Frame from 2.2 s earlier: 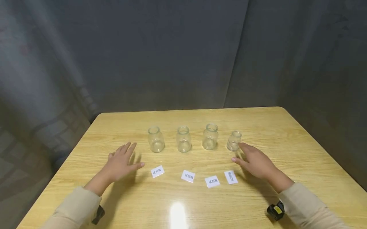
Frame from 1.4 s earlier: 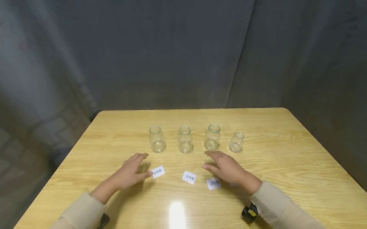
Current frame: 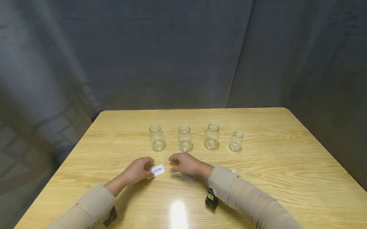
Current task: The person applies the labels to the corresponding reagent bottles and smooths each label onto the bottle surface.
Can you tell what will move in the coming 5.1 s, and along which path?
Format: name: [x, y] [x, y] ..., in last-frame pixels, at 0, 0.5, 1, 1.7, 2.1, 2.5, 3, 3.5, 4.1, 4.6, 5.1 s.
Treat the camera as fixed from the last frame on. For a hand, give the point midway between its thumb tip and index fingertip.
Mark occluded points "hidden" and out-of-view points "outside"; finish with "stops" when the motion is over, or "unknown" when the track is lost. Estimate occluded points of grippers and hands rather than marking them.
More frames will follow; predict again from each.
white printed label: [158, 170] [158, 170] [158, 170] [159, 171] [160, 169] [162, 165] [165, 161] [169, 158] [173, 156] stops
left hand: [155, 170] [155, 171] [156, 173] [156, 174] [157, 169] [158, 164] [161, 160] [165, 156] [167, 155] [169, 156] [170, 158]
right hand: [170, 167] [164, 167] [162, 171] [163, 173] [164, 170] [167, 165] [168, 160] [170, 157] [173, 155] [175, 155] [176, 157]

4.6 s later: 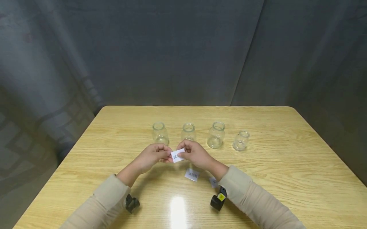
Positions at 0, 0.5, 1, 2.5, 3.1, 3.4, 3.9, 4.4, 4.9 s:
white printed label: [178, 155] [179, 157] [179, 158] [178, 158] [179, 158] [177, 159] [178, 162] stops
blank glossy label backing: hidden hidden hidden hidden [176, 158] [175, 160] [173, 162] [170, 163] [167, 163]
left hand: [173, 155] [174, 157] [174, 158] [178, 156] [177, 157] [175, 159] [171, 160] [169, 162] [165, 163]
right hand: [179, 154] [180, 156] [180, 157] [179, 159] [180, 160] [179, 158] [178, 162] stops

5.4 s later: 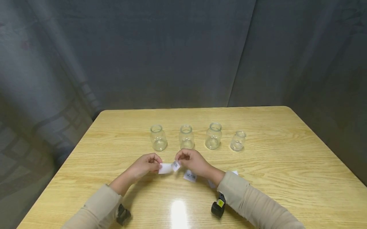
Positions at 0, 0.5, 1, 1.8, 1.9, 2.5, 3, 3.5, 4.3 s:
white printed label: [176, 166] [174, 162] [173, 162] [170, 157] [169, 156] [167, 153] [165, 152] [162, 150] [159, 147]
blank glossy label backing: [165, 168] [169, 176] stops
left hand: [162, 167] [165, 165] [168, 163] [166, 158] [165, 157] [163, 154] [161, 152] [158, 150] [155, 147]
right hand: [179, 163] [177, 159] [176, 157] [174, 155] [174, 154] [173, 153] [171, 151] [168, 149] [164, 146]

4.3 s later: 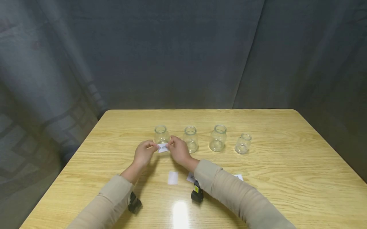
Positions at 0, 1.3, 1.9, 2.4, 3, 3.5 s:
right hand: [168, 147] [166, 144] [167, 139] [168, 139] [167, 139] [170, 143]

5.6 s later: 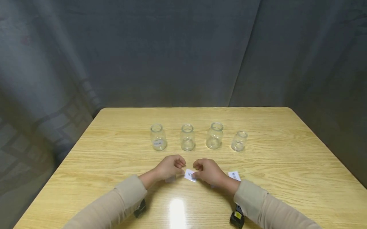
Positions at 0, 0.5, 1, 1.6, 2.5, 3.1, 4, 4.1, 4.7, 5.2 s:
white printed label: [190, 175] [190, 175] [190, 175] [192, 165] [193, 162] [194, 164] [192, 165] [192, 164] [190, 164] [191, 167]
left hand: [186, 171] [187, 171] [188, 171] [190, 164] [188, 161] [189, 162] [187, 163] [187, 163] [189, 163] [192, 167]
right hand: [194, 173] [194, 177] [195, 178] [194, 167] [196, 162] [196, 163] [195, 163] [195, 163] [194, 165] [193, 166]

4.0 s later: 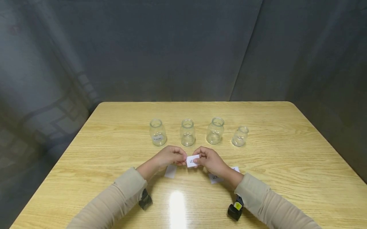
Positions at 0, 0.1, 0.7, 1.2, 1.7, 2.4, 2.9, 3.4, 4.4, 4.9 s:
white printed label: [193, 161] [193, 160] [191, 160] [191, 163] [195, 164] [198, 164] [202, 158] [200, 156] [195, 153] [193, 148]
blank glossy label backing: hidden hidden hidden hidden [190, 164] [189, 163] [191, 168] [194, 171] stops
left hand: [188, 160] [187, 160] [189, 160] [192, 163] [189, 163] [189, 161] [190, 165] [191, 161] [193, 154] [190, 149]
right hand: [195, 159] [195, 159] [194, 161] [193, 163] [197, 164] [201, 164] [206, 156] [203, 154] [198, 151] [200, 150]

